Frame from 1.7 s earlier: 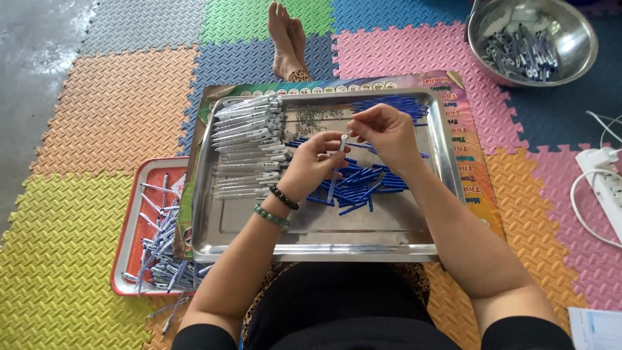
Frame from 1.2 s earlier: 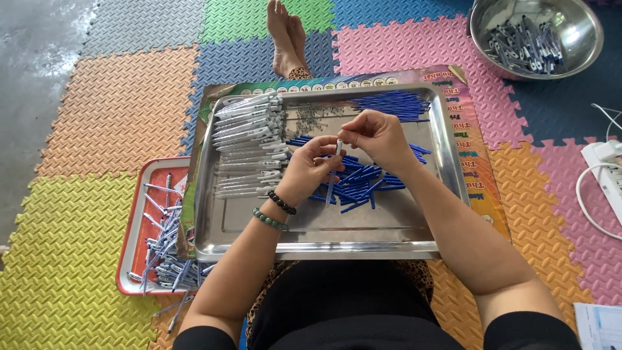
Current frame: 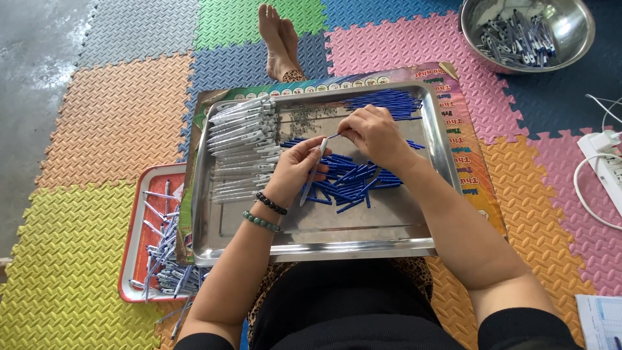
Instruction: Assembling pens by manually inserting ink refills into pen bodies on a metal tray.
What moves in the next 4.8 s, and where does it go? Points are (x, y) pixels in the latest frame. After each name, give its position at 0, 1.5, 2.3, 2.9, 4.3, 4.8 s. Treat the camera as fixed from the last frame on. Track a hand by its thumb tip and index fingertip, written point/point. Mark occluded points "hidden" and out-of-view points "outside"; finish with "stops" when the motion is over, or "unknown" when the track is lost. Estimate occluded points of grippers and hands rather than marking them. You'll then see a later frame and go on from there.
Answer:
clear pen barrel with white clip: (313, 171) (318, 173) (327, 182) stops
short blue plastic tube: hidden (344, 132) (340, 137) (337, 139) (335, 151) (335, 152)
left hand: (318, 149)/(323, 137) (318, 149)/(324, 135) (330, 161)/(338, 149) (331, 161)/(338, 149) (327, 160)/(335, 153) (328, 159)/(336, 154)
right hand: (340, 131)/(338, 129) (349, 133)/(347, 129) (339, 132)/(342, 121) (339, 132)/(338, 127) (336, 147)/(335, 147) (339, 147)/(341, 148)

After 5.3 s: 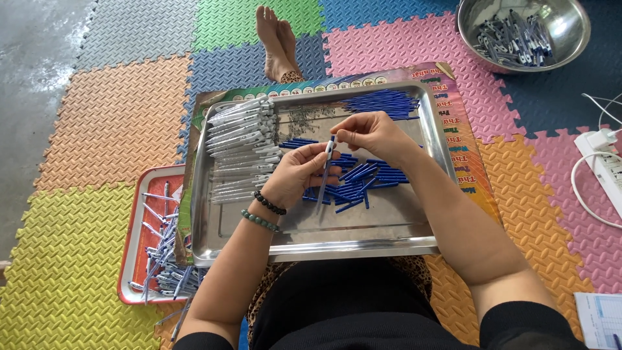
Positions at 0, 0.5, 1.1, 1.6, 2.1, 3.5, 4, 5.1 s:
clear pen barrel with white clip: (325, 176) (321, 178) (315, 165) (113, 166) hidden hidden hidden hidden
clear pen barrel with white clip: hidden hidden hidden hidden hidden (332, 170) (329, 176) (316, 174)
short blue plastic tube: (332, 141) (328, 146) (320, 131) hidden hidden hidden hidden hidden
left hand: (323, 154)/(331, 145) (321, 155)/(326, 144) (312, 145)/(318, 132) (125, 170)/(98, 152) (149, 228)/(145, 212) (341, 158)/(334, 140) (338, 168)/(332, 146) (320, 154)/(318, 144)
right hand: (337, 135)/(335, 133) (331, 143)/(330, 145) (339, 127)/(335, 117) (359, 126)/(358, 122) (345, 132)/(339, 132) (343, 128)/(348, 120) (336, 143)/(337, 136) (383, 142)/(383, 141)

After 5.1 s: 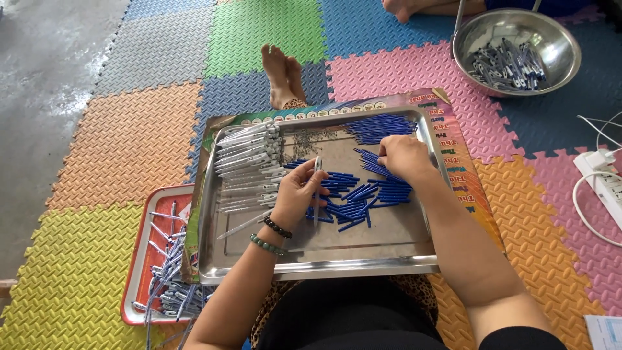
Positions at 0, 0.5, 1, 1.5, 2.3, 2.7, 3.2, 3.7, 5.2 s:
clear pen barrel with white clip: (317, 190) (317, 190) (318, 191) (311, 189) (327, 197) (328, 199) (327, 197) (319, 191) (326, 199)
thin blue ink refill: hidden hidden (355, 143) (342, 137) (362, 133) (351, 144) (337, 163) hidden hidden
left hand: (320, 171)/(319, 160) (319, 171)/(319, 159) (320, 175)/(320, 157) (312, 171)/(310, 155) (331, 189)/(330, 161) (332, 193)/(333, 165) (330, 191)/(333, 164) (321, 180)/(316, 151) (329, 178)/(331, 167)
right hand: (382, 159)/(382, 157) (379, 149)/(381, 149) (349, 147)/(344, 143) (348, 147)/(348, 137) (365, 126)/(372, 103) (351, 139)/(357, 112) (337, 152)/(337, 146) (342, 185)/(340, 182) (337, 153)/(336, 144)

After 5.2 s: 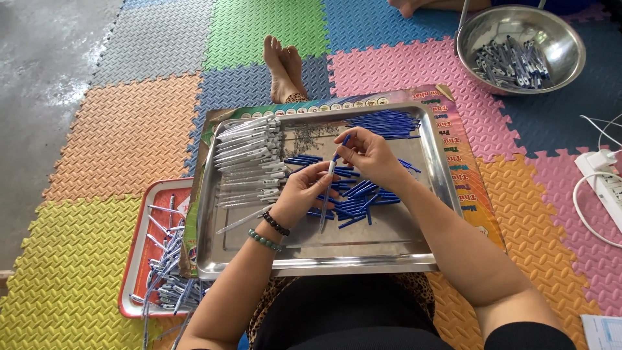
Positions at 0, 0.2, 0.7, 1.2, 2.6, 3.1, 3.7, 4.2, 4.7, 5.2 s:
clear pen barrel with white clip: (327, 195) (327, 196) (327, 195) (328, 189) (320, 176) (135, 187) hidden hidden hidden hidden
clear pen barrel with white clip: (246, 220) (246, 220) (246, 220) (246, 220) (246, 220) (246, 220) (246, 220) (254, 207) (326, 180) (327, 186)
short blue plastic tube: (342, 148) (339, 148) (338, 151) (341, 153) (327, 143) (133, 167) hidden hidden hidden hidden
left hand: (330, 175)/(332, 163) (330, 177)/(334, 166) (329, 177)/(334, 167) (331, 184)/(334, 169) (321, 171)/(323, 155) (144, 195)/(133, 179) (132, 229)/(127, 219) (256, 211)/(255, 201) (328, 174)/(328, 146) (329, 180)/(329, 151)
right hand: (338, 150)/(337, 140) (336, 155)/(337, 135) (336, 153)/(338, 140) (343, 143)/(341, 138) (348, 131)/(342, 129) (323, 161)/(308, 149) (314, 152)/(320, 150) (342, 156)/(347, 152) (343, 137)/(343, 133) (339, 147)/(336, 143)

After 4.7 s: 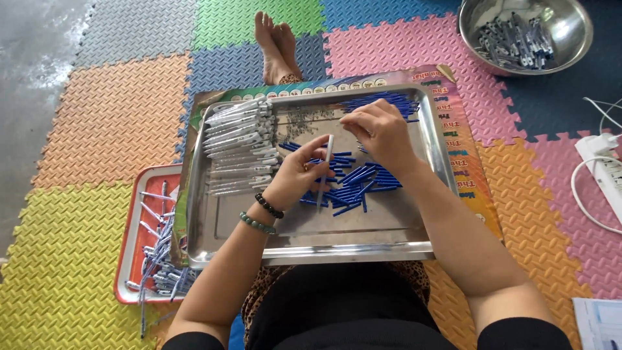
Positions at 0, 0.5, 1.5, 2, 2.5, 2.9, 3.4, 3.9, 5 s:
clear pen barrel with white clip: (325, 170) (325, 176) (320, 175) (320, 179) (319, 182) (320, 183) (320, 186) (316, 176) (327, 188)
thin blue ink refill: hidden hidden hidden hidden (343, 139) (345, 141) (322, 182) hidden hidden
left hand: (327, 164)/(326, 135) (327, 170)/(328, 140) (321, 166)/(318, 136) (320, 170)/(321, 141) (318, 172)/(323, 144) (319, 175)/(326, 147) (321, 179)/(329, 150) (313, 168)/(315, 137) (328, 175)/(332, 158)
right hand: (342, 125)/(342, 121) (338, 136)/(335, 132) (387, 145)/(389, 139) (377, 129)/(376, 126) (354, 135)/(347, 131) (354, 133)/(348, 132) (342, 145)/(333, 141) (374, 171)/(375, 169) (343, 133)/(345, 122)

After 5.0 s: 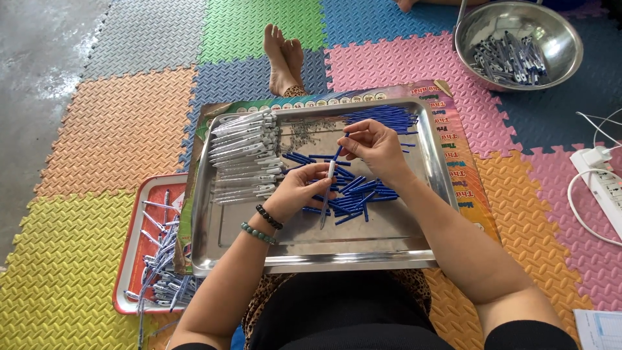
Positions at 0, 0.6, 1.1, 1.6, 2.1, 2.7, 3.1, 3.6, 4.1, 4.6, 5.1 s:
clear pen barrel with white clip: (328, 194) (328, 195) (327, 195) (327, 194) (328, 192) (328, 195) (321, 186) (216, 214) (137, 236) hidden hidden
short blue plastic tube: (341, 146) (340, 152) (338, 156) (335, 157) (332, 160) (333, 161) (321, 149) hidden hidden hidden hidden
left hand: (328, 182)/(332, 166) (330, 181)/(334, 166) (329, 182)/(334, 166) (328, 179)/(333, 166) (328, 178)/(333, 164) (328, 177)/(336, 166) (318, 167)/(325, 154) (193, 145)/(173, 123) (135, 242)/(138, 230) (228, 169)/(230, 150) (267, 198)/(263, 190)
right hand: (344, 141)/(345, 131) (341, 142)/(341, 136) (339, 145)/(339, 140) (338, 147)/(334, 149) (334, 155)/(332, 156) (335, 154)/(332, 156) (339, 142)/(335, 138) (322, 138)/(323, 137) (331, 147)/(337, 143) (364, 132)/(358, 115) (370, 126)/(362, 111)

